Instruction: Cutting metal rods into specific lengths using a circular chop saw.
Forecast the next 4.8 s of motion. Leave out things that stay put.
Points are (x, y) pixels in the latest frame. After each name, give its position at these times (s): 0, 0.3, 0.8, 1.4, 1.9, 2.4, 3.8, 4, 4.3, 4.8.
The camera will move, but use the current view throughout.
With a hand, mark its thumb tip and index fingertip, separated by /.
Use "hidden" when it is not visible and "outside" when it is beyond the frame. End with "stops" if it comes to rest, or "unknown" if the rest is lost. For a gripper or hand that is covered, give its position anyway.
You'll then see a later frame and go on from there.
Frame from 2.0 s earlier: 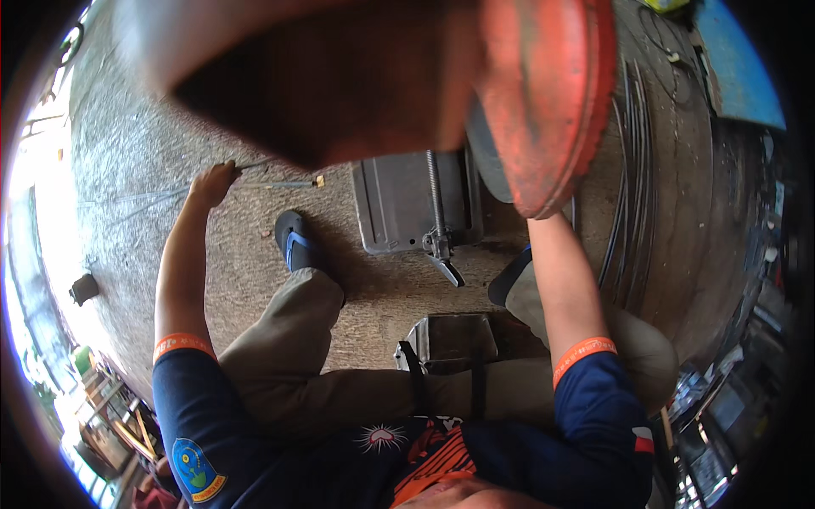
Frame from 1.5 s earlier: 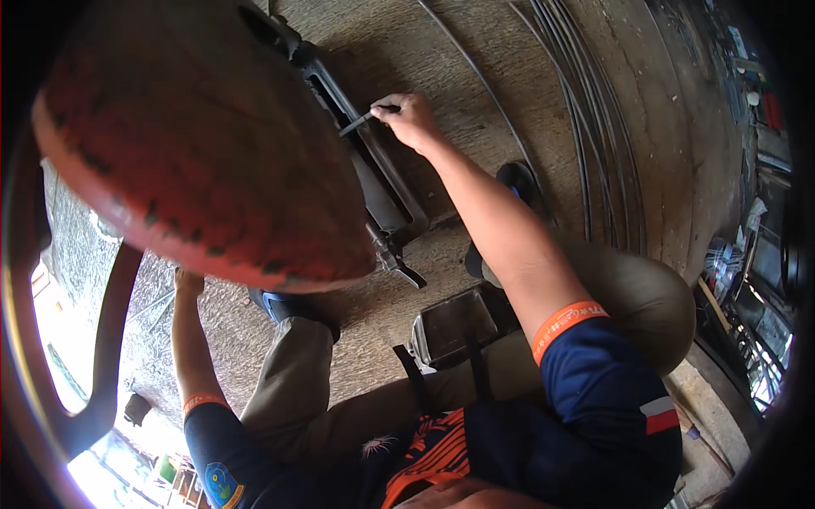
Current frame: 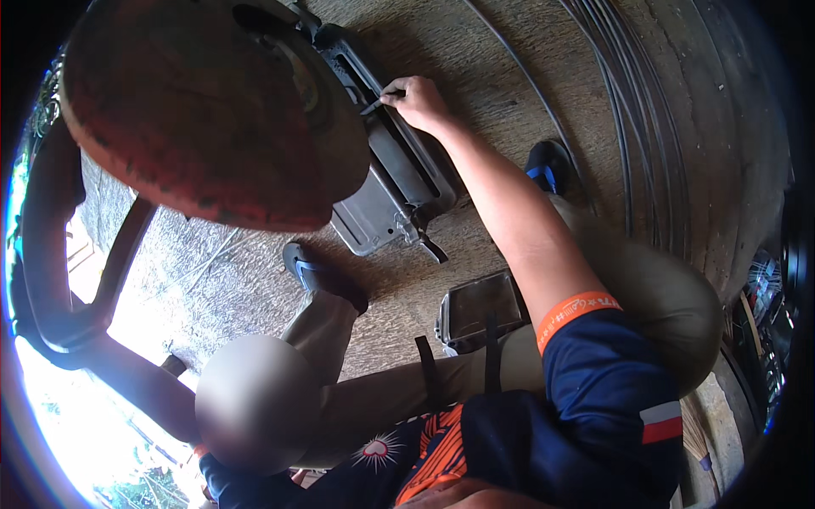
red circular chop saw: (242, 134) (225, 147) (306, 168) (303, 168) (300, 159) (295, 159) (311, 174) (308, 205) (355, 330) (324, 339)
long steel rod stock: (219, 248) (208, 278) (230, 259) hidden hidden hidden hidden (205, 368) stops
left hand: (87, 303)/(89, 295) (106, 333)/(106, 327) (263, 351)/(259, 341) (322, 332)/(319, 325) (330, 360)/(326, 353) (318, 364)/(306, 360) (333, 352)/(320, 343) (337, 363)/(323, 353) (327, 352)/(318, 342) (325, 342)/(322, 334)
right hand: (381, 98)/(386, 94) (362, 99)/(367, 96) (377, 98)/(380, 93) (378, 99)/(383, 90) (379, 101)/(380, 91) (380, 99)/(380, 91) (435, 106)/(439, 100) (461, 199)/(461, 182) (419, 232)/(419, 229) (423, 244)/(447, 222)

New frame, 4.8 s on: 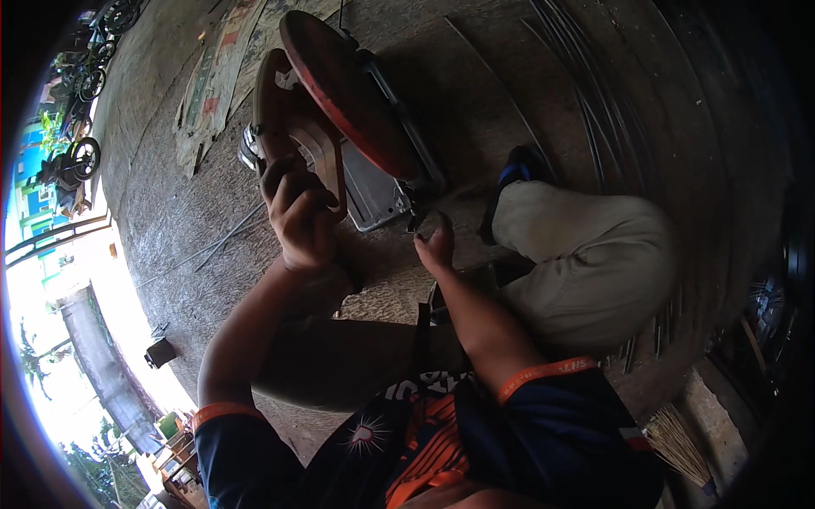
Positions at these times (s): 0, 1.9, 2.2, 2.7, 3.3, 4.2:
red circular chop saw: (344, 125) (363, 109) (353, 109) (352, 108) (348, 110) (349, 114)
left hand: (329, 207)/(328, 201) (290, 179)/(277, 155) (277, 151)/(293, 135) (280, 157)/(289, 139) (284, 152)/(297, 142) (289, 149)/(297, 141)
right hand: (419, 222)/(441, 207) (409, 219)/(419, 219) stops

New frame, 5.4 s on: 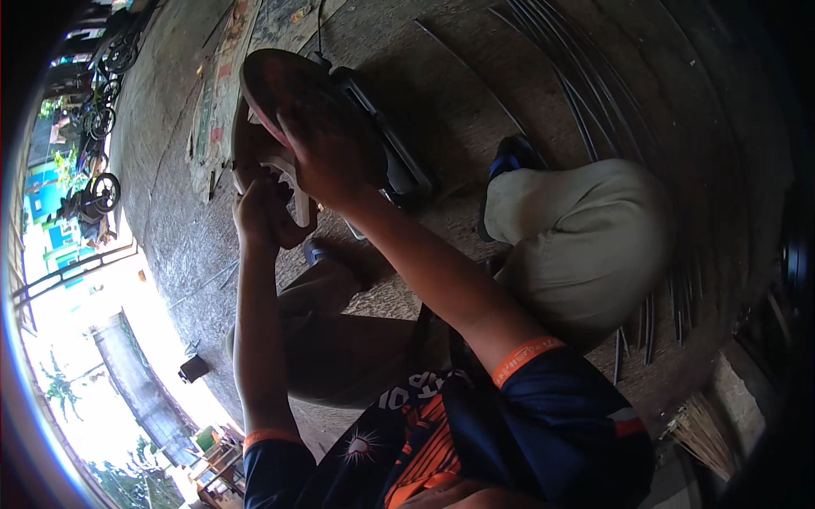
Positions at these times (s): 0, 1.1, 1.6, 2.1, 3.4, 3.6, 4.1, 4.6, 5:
red circular chop saw: (316, 137) (308, 190) (315, 172) (310, 164) (284, 161) (280, 161) (284, 160) (283, 164) (291, 145)
left hand: (267, 185)/(271, 176) (280, 158)/(286, 163) (281, 146)/(277, 136) (260, 121)/(270, 128) (274, 138)/(281, 150) (279, 148)/(285, 160) (288, 154)/(294, 163) (286, 161)/(292, 169) (280, 172)/(287, 174)
right hand: (293, 152)/(282, 112) (274, 141)/(263, 101) (312, 96)/(304, 74) (413, 219)/(419, 213) (283, 121)/(264, 86) (286, 126)/(266, 92) (299, 133)/(278, 95) (294, 135)/(275, 102) (300, 151)/(284, 110)

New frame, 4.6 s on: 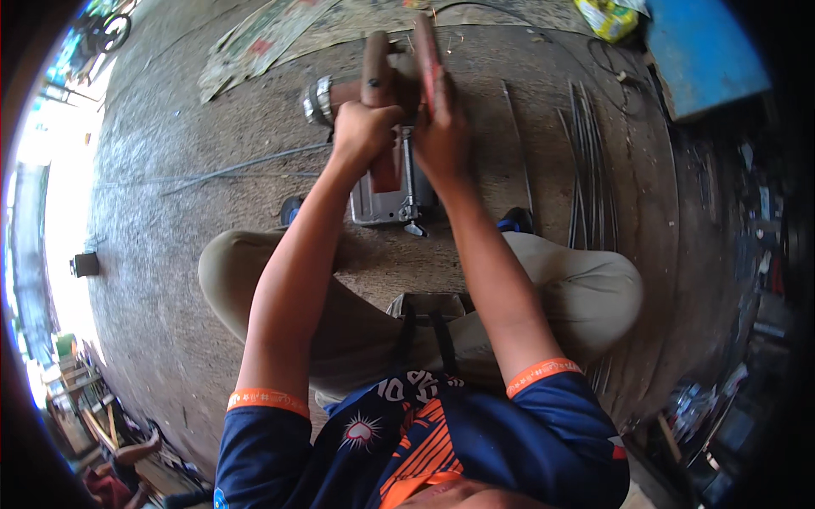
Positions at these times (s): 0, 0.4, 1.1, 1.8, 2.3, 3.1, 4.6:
red circular chop saw: (395, 115) (385, 107) (389, 103) (394, 97) (392, 100) (387, 97) (386, 95)
left hand: (399, 114)/(389, 124) (384, 118)/(381, 125) (379, 122)/(377, 130) (381, 128)/(379, 134) (382, 130)/(382, 135) (382, 133)/(380, 137) (352, 67)/(355, 78)
right hand: (426, 101)/(445, 67) (417, 116)/(440, 78) (419, 118)/(444, 84) (420, 119)/(445, 87) (422, 125)/(444, 90) (428, 132)/(444, 94) (408, 63)/(426, 34)

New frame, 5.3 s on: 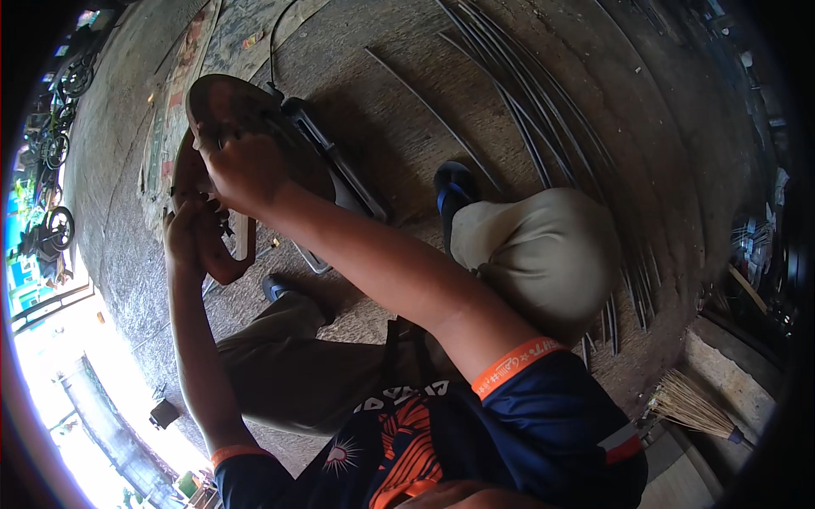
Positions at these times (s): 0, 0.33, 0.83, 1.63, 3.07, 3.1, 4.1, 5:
left hand: (191, 203)/(206, 199) (193, 204)/(208, 198) (251, 165)/(221, 131) (474, 123)/(467, 121) (478, 128)/(473, 127) (478, 128)/(473, 127) (480, 99)/(484, 105) (480, 93)/(489, 103)
right hand: (209, 184)/(213, 127) (210, 183)/(212, 133) (273, 132)/(273, 119) (502, 115)/(511, 103) (530, 107)/(534, 100) (528, 103)/(532, 95) (509, 125)/(512, 126) (554, 124)/(562, 116)

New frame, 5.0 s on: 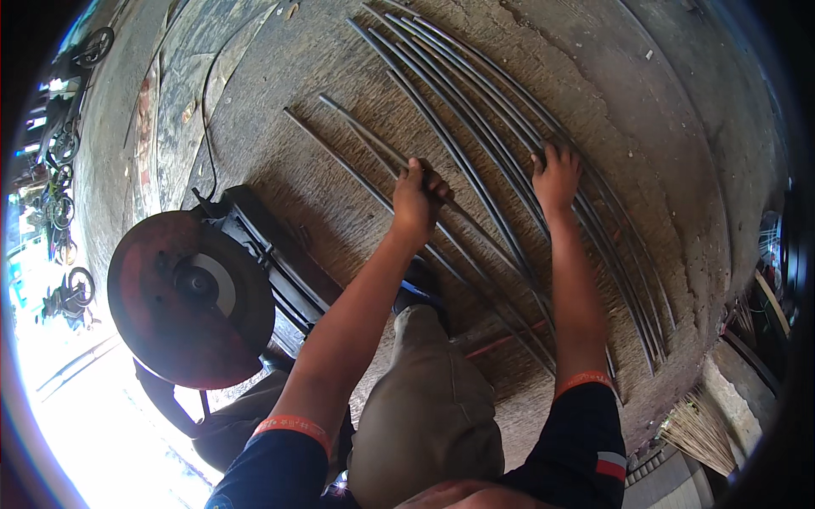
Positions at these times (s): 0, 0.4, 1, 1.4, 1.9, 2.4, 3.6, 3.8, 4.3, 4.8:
cut steel rod: (471, 223) (474, 213) (446, 221) (430, 224) (431, 225) (419, 239) (429, 254) (432, 253) (463, 276) (501, 312)
longer cut steel rod: (484, 197) (484, 197) (487, 197) (489, 203) (484, 195) (475, 199) (444, 232) stops
cut steel rod: hidden hidden hidden hidden hidden (467, 194) (485, 223) (488, 220) (500, 240) (503, 252)
left hand: (412, 157)/(426, 170) (421, 149)/(435, 162) (402, 168)/(412, 178) (391, 180)/(400, 188) (393, 182)/(403, 190) (383, 196)/(391, 203) (401, 217)/(409, 226) (403, 215)/(408, 221) (399, 213)/(409, 218) (374, 203)/(390, 211)
right hand: (536, 157)/(548, 143) (477, 229)/(481, 210) (526, 245)/(531, 236) (501, 232)/(509, 219) (503, 230)/(513, 220) (511, 254)/(517, 248) (490, 229)/(496, 223) (487, 233)/(490, 219) (509, 274)/(510, 267) (572, 280)/(580, 275)

